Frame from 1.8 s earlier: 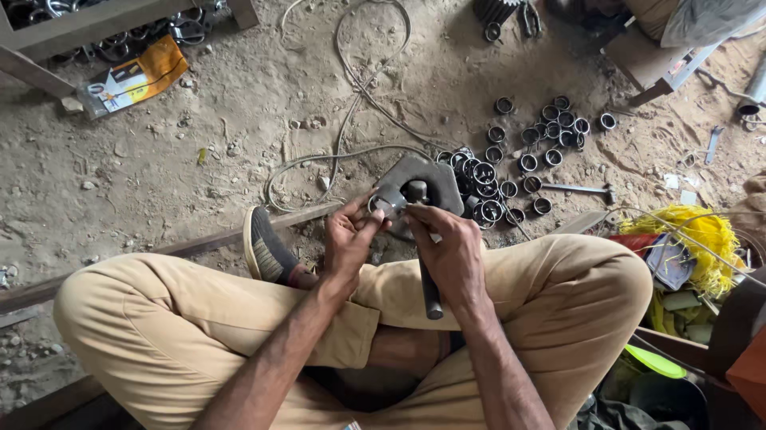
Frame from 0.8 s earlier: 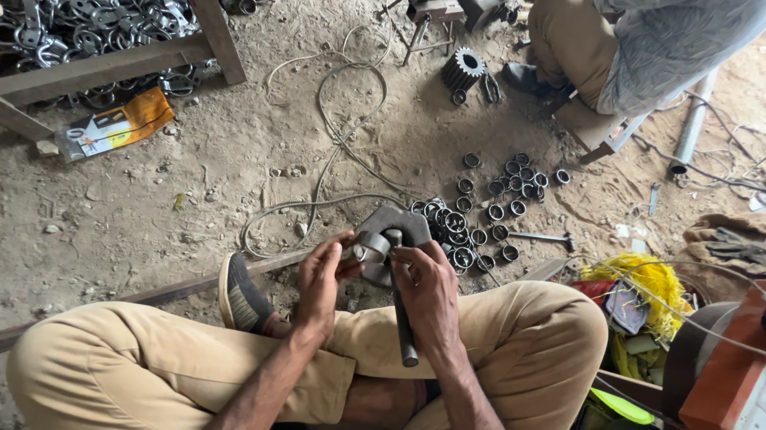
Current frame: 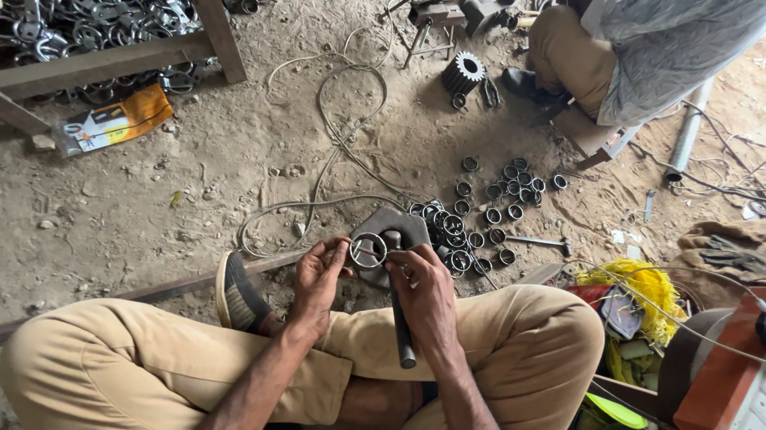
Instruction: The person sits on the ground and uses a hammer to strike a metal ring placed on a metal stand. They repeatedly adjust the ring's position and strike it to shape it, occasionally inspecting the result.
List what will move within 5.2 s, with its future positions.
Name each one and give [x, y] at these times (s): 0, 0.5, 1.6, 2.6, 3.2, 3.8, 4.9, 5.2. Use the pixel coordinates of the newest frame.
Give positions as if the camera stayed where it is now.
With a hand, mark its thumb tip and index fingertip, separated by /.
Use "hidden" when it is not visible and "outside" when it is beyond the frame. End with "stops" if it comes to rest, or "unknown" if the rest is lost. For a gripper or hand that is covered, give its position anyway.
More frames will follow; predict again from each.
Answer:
left hand: [344, 247]/[349, 240] [347, 249]/[349, 241] [344, 247]/[346, 245] [362, 258]/[363, 241] [364, 255]/[370, 242] [346, 249]/[348, 240] [339, 252]/[337, 241] [347, 255]/[347, 249]

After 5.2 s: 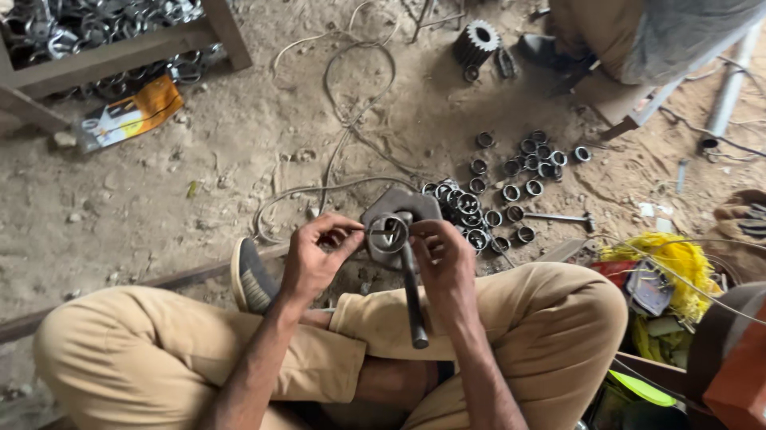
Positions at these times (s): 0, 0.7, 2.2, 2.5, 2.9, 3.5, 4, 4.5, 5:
left hand: [359, 235]/[359, 229] [355, 230]/[354, 231] [349, 228]/[346, 239] [353, 229]/[355, 225] [352, 226]/[350, 230] [356, 228]/[356, 220] [359, 232]/[361, 221] [361, 235]/[365, 225] [362, 238]/[367, 227]
right hand: [412, 239]/[412, 228] [407, 237]/[410, 230] [409, 234]/[411, 252] [409, 238]/[412, 231] [407, 234]/[412, 241] [405, 240]/[409, 232] stops

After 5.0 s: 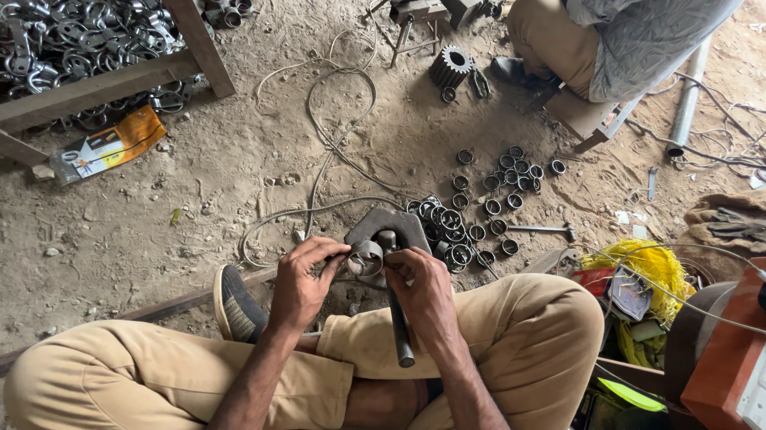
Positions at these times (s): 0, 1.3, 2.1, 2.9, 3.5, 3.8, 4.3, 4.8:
metal ring with cross pin: [365, 258] [365, 257] [363, 259] [365, 258] [364, 262] [368, 259] [366, 245] [322, 213]
left hand: [344, 261]/[349, 249] [345, 255]/[349, 244] [343, 257]/[345, 251] [345, 258]/[346, 250] [340, 264]/[343, 254] [343, 264]/[344, 254] [344, 261]/[347, 254] [315, 243]/[319, 239]
right hand: [383, 271]/[387, 257] [382, 271]/[385, 261] [385, 270]/[386, 259] [384, 267]/[386, 258] [385, 267]/[386, 260] [389, 264]/[390, 256] [394, 256]/[405, 225] [377, 276]/[382, 250]

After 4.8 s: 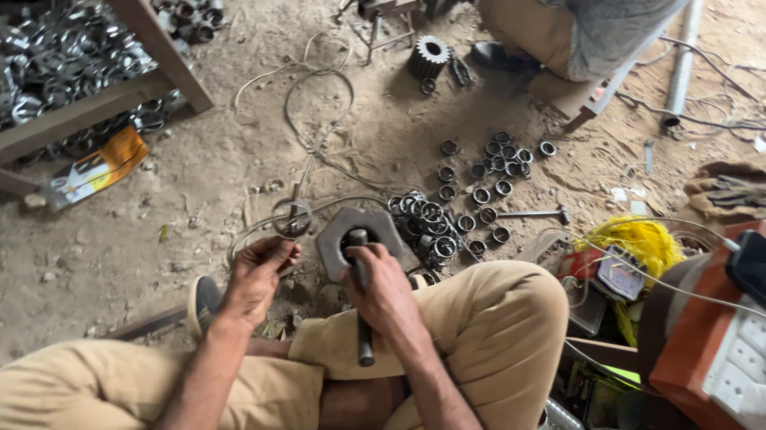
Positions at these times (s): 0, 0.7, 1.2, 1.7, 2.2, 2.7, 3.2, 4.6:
metal ring with cross pin: [291, 217] [348, 164] [400, 150] hidden hidden hidden hidden hidden
left hand: [286, 247]/[290, 243] [336, 181]/[338, 185] [388, 161]/[389, 163] [382, 200]/[377, 194] [299, 254]/[298, 237] [568, 320]/[587, 203] [547, 267]/[566, 164] [375, 296]/[355, 196]
right hand: [346, 276]/[350, 249] [336, 281]/[344, 258] [314, 311]/[325, 291] [314, 312]/[325, 294] [335, 272]/[349, 254] [344, 280]/[348, 268] [339, 271]/[343, 258] [415, 225]/[427, 210]

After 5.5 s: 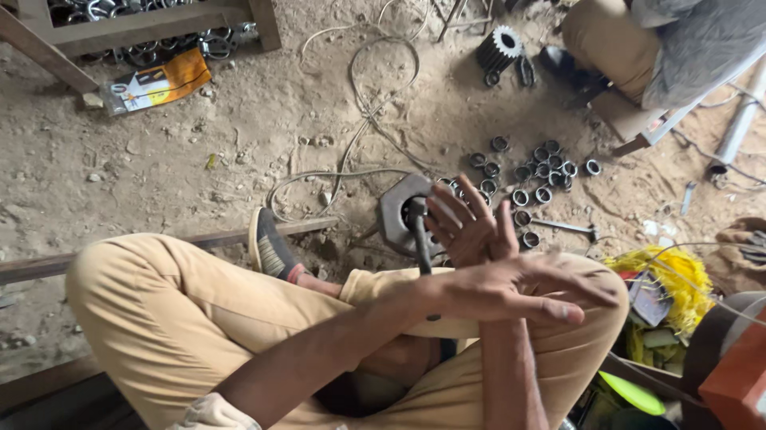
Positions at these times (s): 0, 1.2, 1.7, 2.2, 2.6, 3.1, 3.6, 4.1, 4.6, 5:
left hand: [565, 320]/[604, 302] [304, 193]/[316, 186] [310, 200]/[314, 194] [330, 205]/[337, 199] [338, 205]/[345, 200] [340, 205]/[349, 201] [343, 208]/[351, 204] [344, 209]/[354, 206] [345, 210]/[355, 206] [359, 205]/[367, 201]
right hand: [511, 197]/[459, 176] outside/[564, 418] outside [520, 398]/[538, 385] [657, 355]/[687, 329] [545, 372]/[560, 350] [545, 373]/[558, 353] [546, 373]/[558, 354] [582, 375]/[594, 354] [566, 337]/[577, 316]

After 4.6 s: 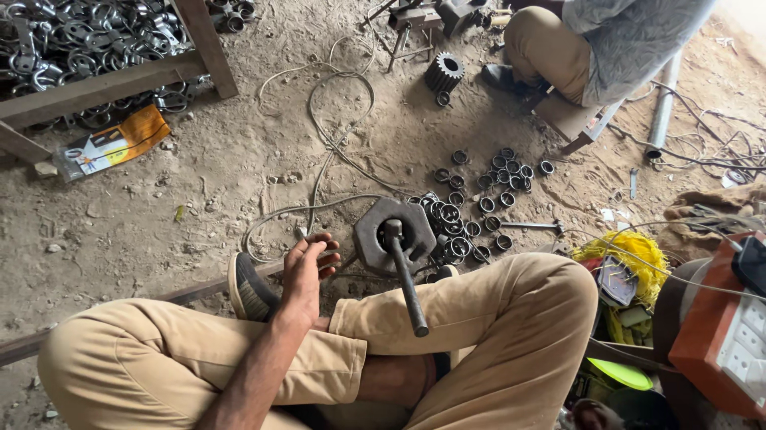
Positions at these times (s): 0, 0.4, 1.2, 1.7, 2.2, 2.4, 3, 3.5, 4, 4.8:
wide metal ring: hidden [568, 345] [366, 247] [357, 245] [357, 246] [357, 248] [351, 242] [338, 237] [332, 236] [339, 235]
left hand: [321, 244]/[330, 239] [334, 238]/[342, 232] [364, 262]/[372, 241] [354, 257]/[364, 237] [358, 259]/[366, 237] [360, 261]/[367, 240] [358, 256]/[358, 231] [355, 250]/[328, 217] [352, 247]/[325, 217] [355, 249]/[331, 214]
right hand: [574, 369]/[580, 345] [551, 335]/[557, 312] [381, 235]/[384, 225] [372, 240]/[377, 224] [375, 238]/[379, 229] [375, 240]/[380, 231] [385, 232]/[391, 224] [389, 235]/[375, 217] [366, 250]/[357, 239] [368, 248]/[365, 236]

